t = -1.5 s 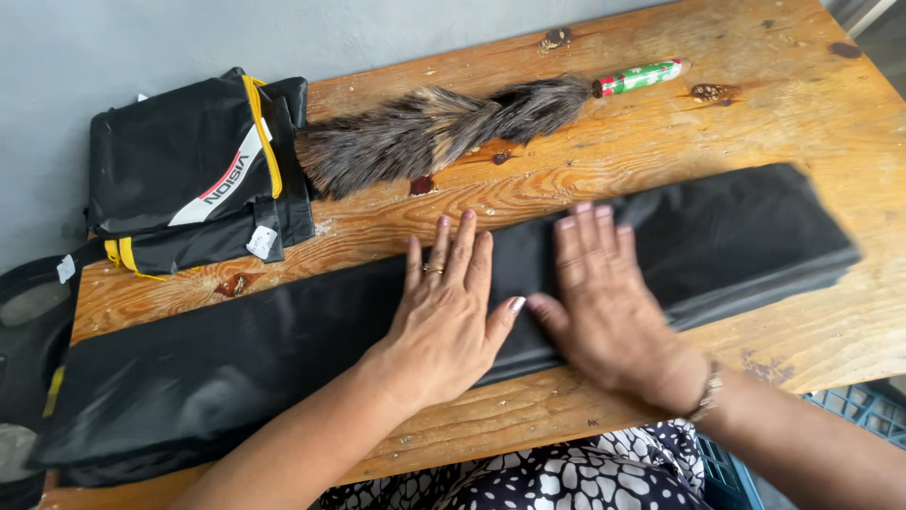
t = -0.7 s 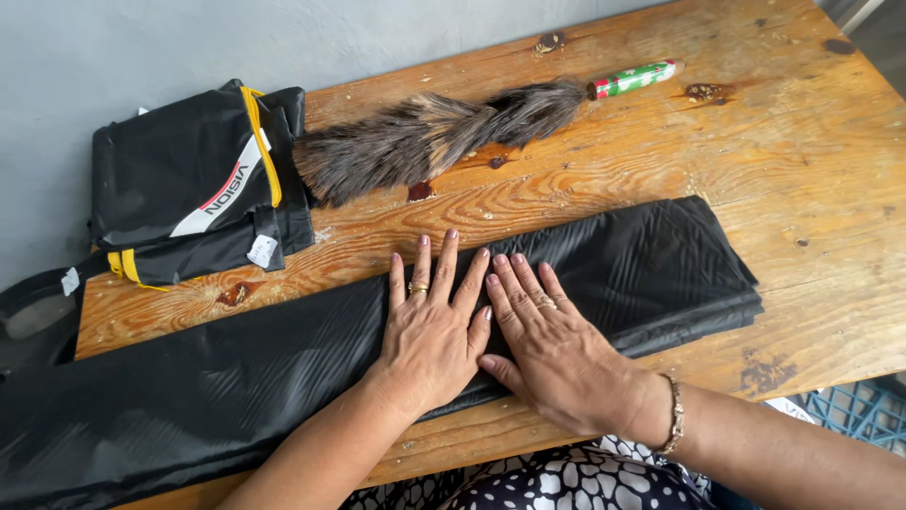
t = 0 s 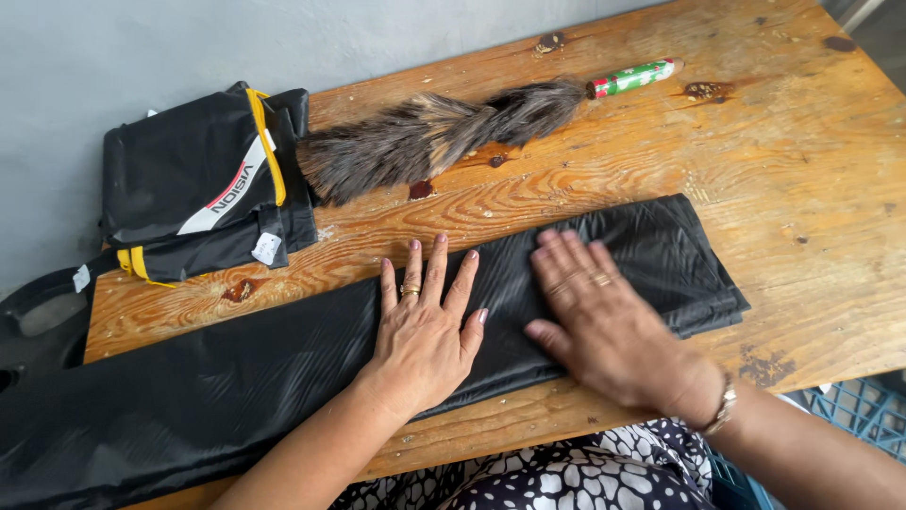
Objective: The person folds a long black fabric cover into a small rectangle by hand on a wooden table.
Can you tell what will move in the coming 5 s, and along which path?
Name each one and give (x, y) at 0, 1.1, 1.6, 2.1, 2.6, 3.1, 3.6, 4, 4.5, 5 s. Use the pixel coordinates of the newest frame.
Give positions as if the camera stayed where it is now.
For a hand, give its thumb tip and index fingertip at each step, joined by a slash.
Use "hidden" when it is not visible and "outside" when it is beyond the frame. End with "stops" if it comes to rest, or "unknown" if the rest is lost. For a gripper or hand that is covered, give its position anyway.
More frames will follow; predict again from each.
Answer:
long black fabric cover: (337, 357) (533, 299) (551, 295) (608, 270) (600, 270) (598, 270) (607, 270) (601, 270) (473, 324) (394, 338)
left hand: (484, 322)/(476, 261) (485, 313)/(469, 253) (477, 313)/(455, 256) (463, 311)/(434, 254) (431, 311)/(410, 253) (396, 296)/(375, 244) (431, 305)/(412, 254) (412, 325)/(403, 274) (463, 308)/(435, 254) (498, 315)/(482, 255)
right hand: (528, 336)/(535, 260) (489, 348)/(483, 280) (496, 327)/(499, 257) (585, 281)/(604, 218) (573, 281)/(596, 210) (392, 388)/(383, 306) (474, 312)/(500, 233) (548, 297)/(573, 216) (453, 371)/(457, 290) (495, 331)/(510, 255)

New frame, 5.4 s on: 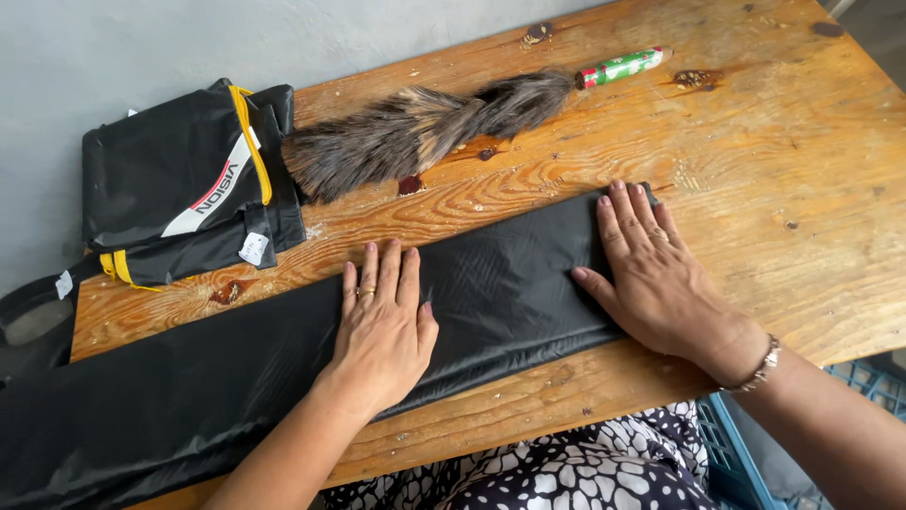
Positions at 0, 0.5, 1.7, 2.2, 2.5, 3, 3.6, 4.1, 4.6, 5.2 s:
long black fabric cover: (311, 361) (250, 384) (231, 390) (232, 387) (240, 384) (235, 393) (372, 329) (488, 283) (559, 266) (628, 232)
left hand: (429, 315)/(412, 258) (487, 299)/(472, 234) (521, 316)/(515, 260) (539, 329)/(539, 268) (546, 333)/(538, 260) (542, 333)/(537, 259) (550, 329)/(508, 244) (528, 293)/(466, 233) (474, 287)/(451, 234) (458, 285)/(438, 230)
right hand: (577, 281)/(603, 206) (553, 294)/(587, 208) (575, 325)/(589, 292) (574, 316)/(582, 332) (604, 303)/(602, 240) (558, 259)/(575, 243) (669, 208)/(719, 118) (564, 253)/(565, 190) (495, 300)/(474, 237) (469, 293)/(454, 236)

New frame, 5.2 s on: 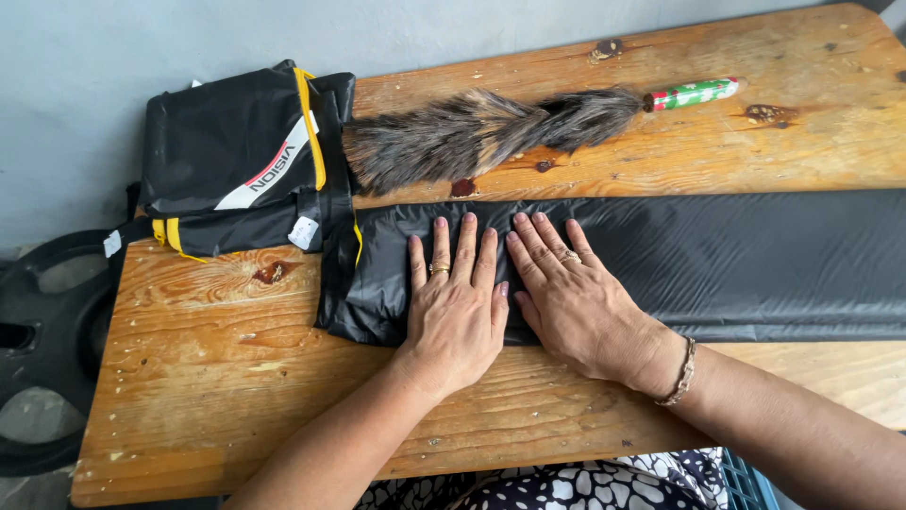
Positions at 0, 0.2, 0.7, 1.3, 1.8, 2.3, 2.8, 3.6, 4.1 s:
long black fabric cover: (697, 268) (696, 265) (729, 265) (720, 265) (730, 264) (706, 239) (702, 242) (705, 252) (702, 253)
left hand: (508, 297)/(494, 239) (502, 298)/(484, 238) (478, 278)/(441, 270) (466, 265)/(428, 227) (499, 274)/(457, 233) (529, 294)/(502, 206) (542, 291)/(515, 219) (537, 315)/(494, 224) (514, 320)/(492, 230)
right hand: (517, 306)/(510, 247) (570, 306)/(576, 230) (603, 312)/(616, 233) (447, 353)/(425, 281) (507, 314)/(517, 233) (509, 307)/(514, 221) (519, 318)/(513, 228) (551, 277)/(562, 194) (544, 285)/(534, 213)

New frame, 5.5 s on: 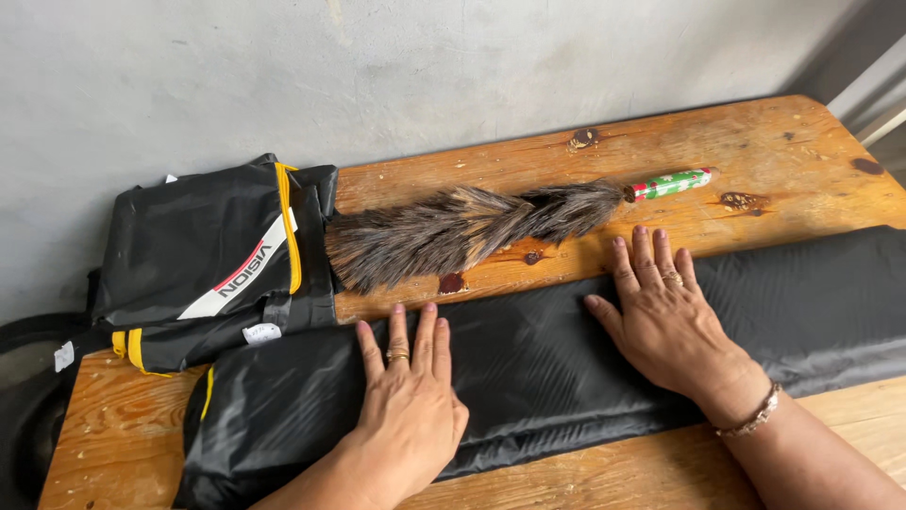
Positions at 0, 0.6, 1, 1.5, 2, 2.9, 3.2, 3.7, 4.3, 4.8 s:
long black fabric cover: (583, 360) (554, 368) (557, 370) (557, 370) (558, 356) (568, 422) (572, 416) (555, 386) stops
left hand: (457, 405)/(444, 328) (476, 403)/(460, 329) (516, 423)/(489, 343) (487, 459)/(486, 382) (486, 438)/(483, 381) (532, 429)/(502, 348) (501, 387)/(480, 379) (477, 344)/(461, 349) stops
right hand: (591, 313)/(621, 249) (595, 317)/(618, 251) (537, 394)/(526, 322) (569, 467)/(524, 364) (593, 400)/(561, 375) (592, 352)/(575, 325) (531, 465)/(533, 391) (559, 359)/(594, 281) (579, 328)/(617, 262) (552, 374)/(560, 297)

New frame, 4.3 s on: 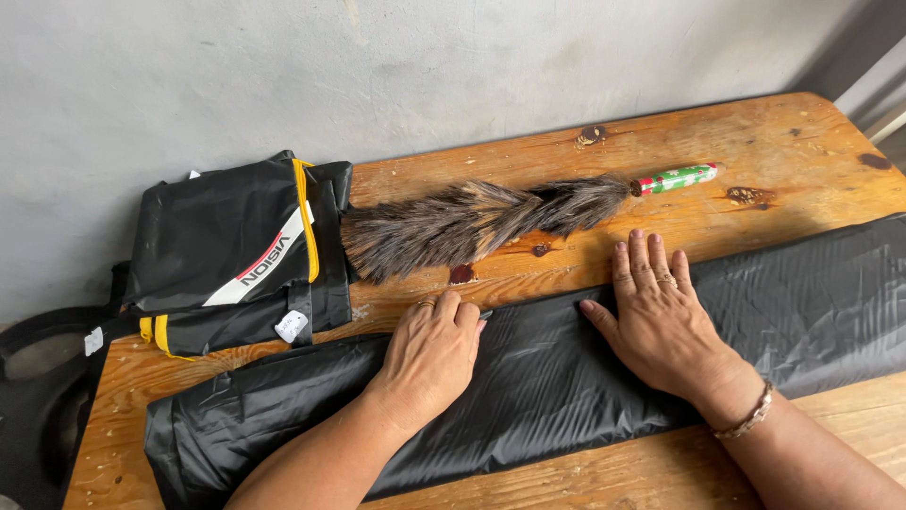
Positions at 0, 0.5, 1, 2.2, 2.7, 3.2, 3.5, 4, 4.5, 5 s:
right hand: (587, 318)/(623, 254) (559, 362)/(568, 287) (512, 452)/(494, 368) (538, 390)/(545, 301) (577, 331)/(599, 262) (508, 443)/(494, 353) (577, 332)/(600, 264) (527, 425)/(518, 336) (532, 401)/(534, 318) (567, 347)/(583, 277)

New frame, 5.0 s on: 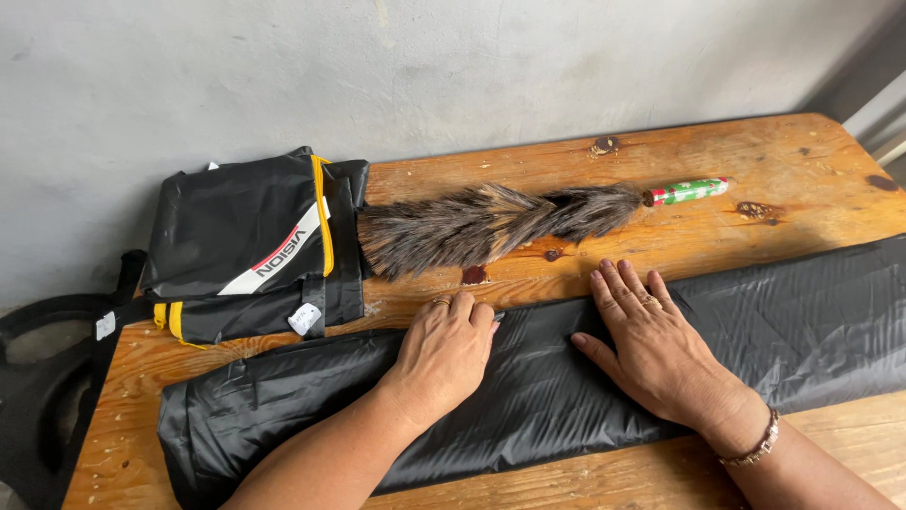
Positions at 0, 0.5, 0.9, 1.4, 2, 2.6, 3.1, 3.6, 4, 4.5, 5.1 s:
long black fabric cover: (576, 377) (574, 378) (572, 379) (572, 375) (551, 374) (528, 390) (515, 388) (503, 377) (489, 378) (491, 384) (485, 385)
left hand: (497, 331)/(481, 335) (496, 330)/(482, 335) (496, 332)/(481, 336) (479, 332)/(452, 329) (462, 334)/(438, 339) (525, 358)/(512, 324) (499, 374)/(512, 315) (515, 351)/(520, 300) (502, 349)/(509, 298) (546, 395)/(538, 329) (544, 396)/(539, 326)
right hand: (578, 351)/(596, 283) (531, 419)/(532, 336) (541, 387)/(560, 306) (576, 360)/(585, 294) (595, 339)/(621, 270) (570, 360)/(586, 290) (511, 448)/(517, 362) (575, 335)/(611, 268) (598, 324)/(618, 263) (547, 383)/(547, 315) (542, 395)/(544, 326)

